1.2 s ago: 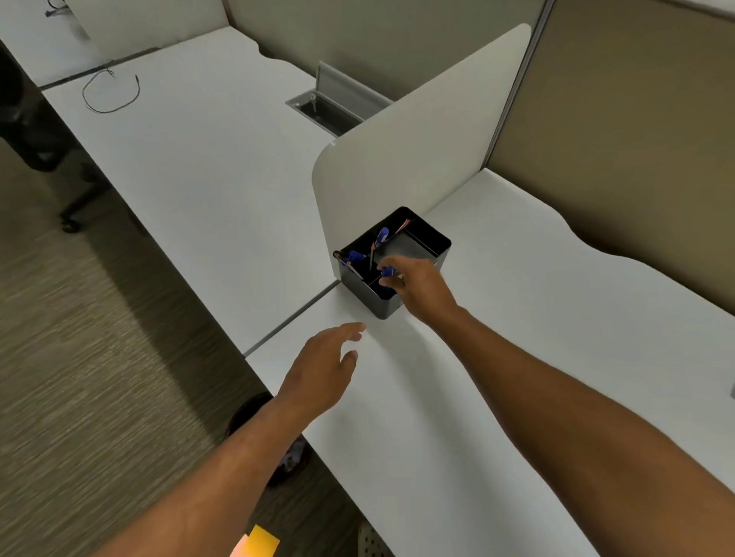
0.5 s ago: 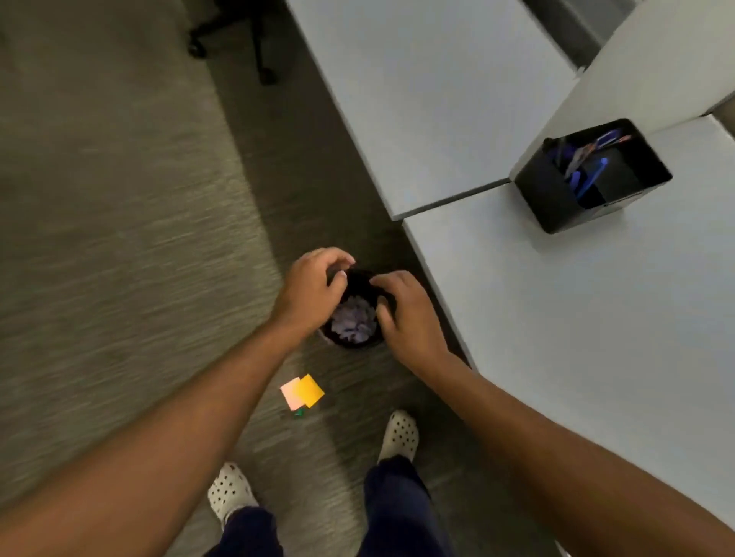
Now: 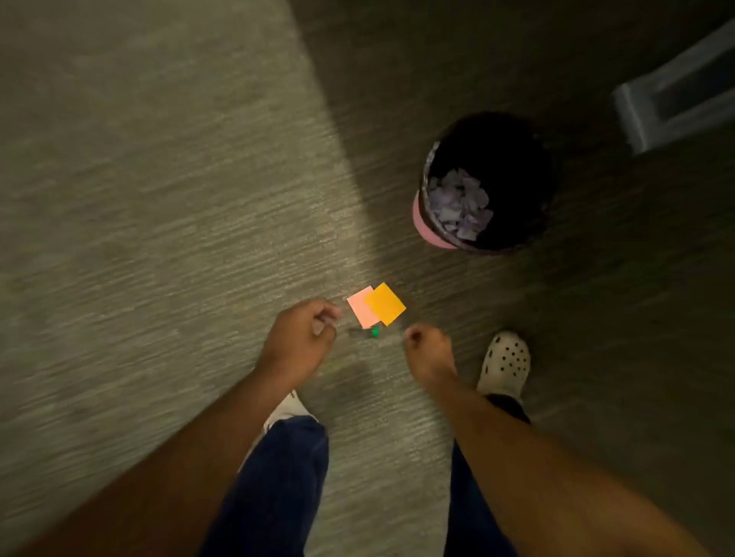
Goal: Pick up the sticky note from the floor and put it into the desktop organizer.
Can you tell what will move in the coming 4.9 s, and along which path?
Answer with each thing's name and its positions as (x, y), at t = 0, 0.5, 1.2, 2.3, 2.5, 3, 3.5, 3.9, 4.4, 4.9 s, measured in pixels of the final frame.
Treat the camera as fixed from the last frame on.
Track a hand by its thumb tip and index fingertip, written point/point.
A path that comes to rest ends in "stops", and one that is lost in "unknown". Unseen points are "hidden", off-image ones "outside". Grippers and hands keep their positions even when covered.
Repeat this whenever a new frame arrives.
orange sticky note: (386, 303) (382, 302) (330, 304) hidden hidden hidden hidden hidden hidden hidden
left hand: (331, 327)/(343, 316) (346, 329)/(353, 321) (321, 301)/(318, 305) unknown
right hand: (411, 340)/(403, 341) (387, 313)/(400, 302) (366, 317)/(385, 296) unknown

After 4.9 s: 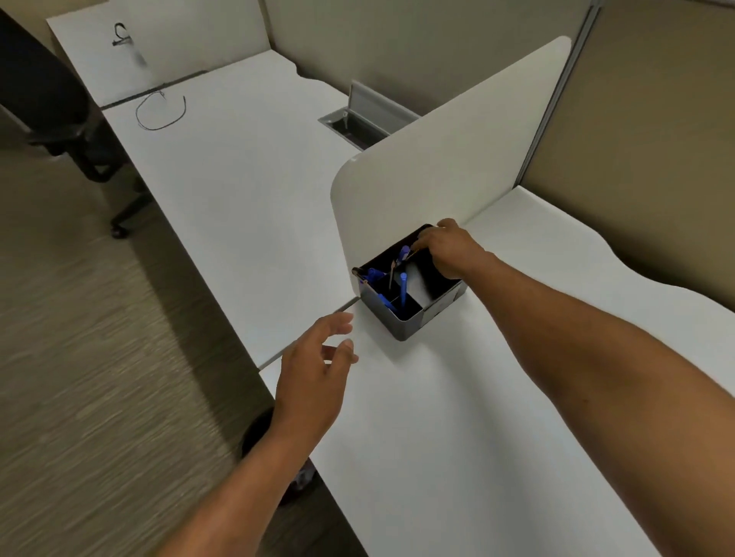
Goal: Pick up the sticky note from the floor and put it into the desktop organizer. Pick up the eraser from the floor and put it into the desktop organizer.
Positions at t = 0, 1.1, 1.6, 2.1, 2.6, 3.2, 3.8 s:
green-capped pen-style eraser: outside outside outside (220, 554) (221, 415) (424, 293) (459, 265)
left hand: (348, 338)/(355, 318) outside outside outside/(173, 546) (156, 476)/(167, 439) (372, 380)/(365, 334) (366, 371)/(365, 333)
right hand: (443, 251)/(415, 247) outside outside outside (140, 457)/(157, 419) (407, 304)/(419, 287) (448, 272)/(459, 255)

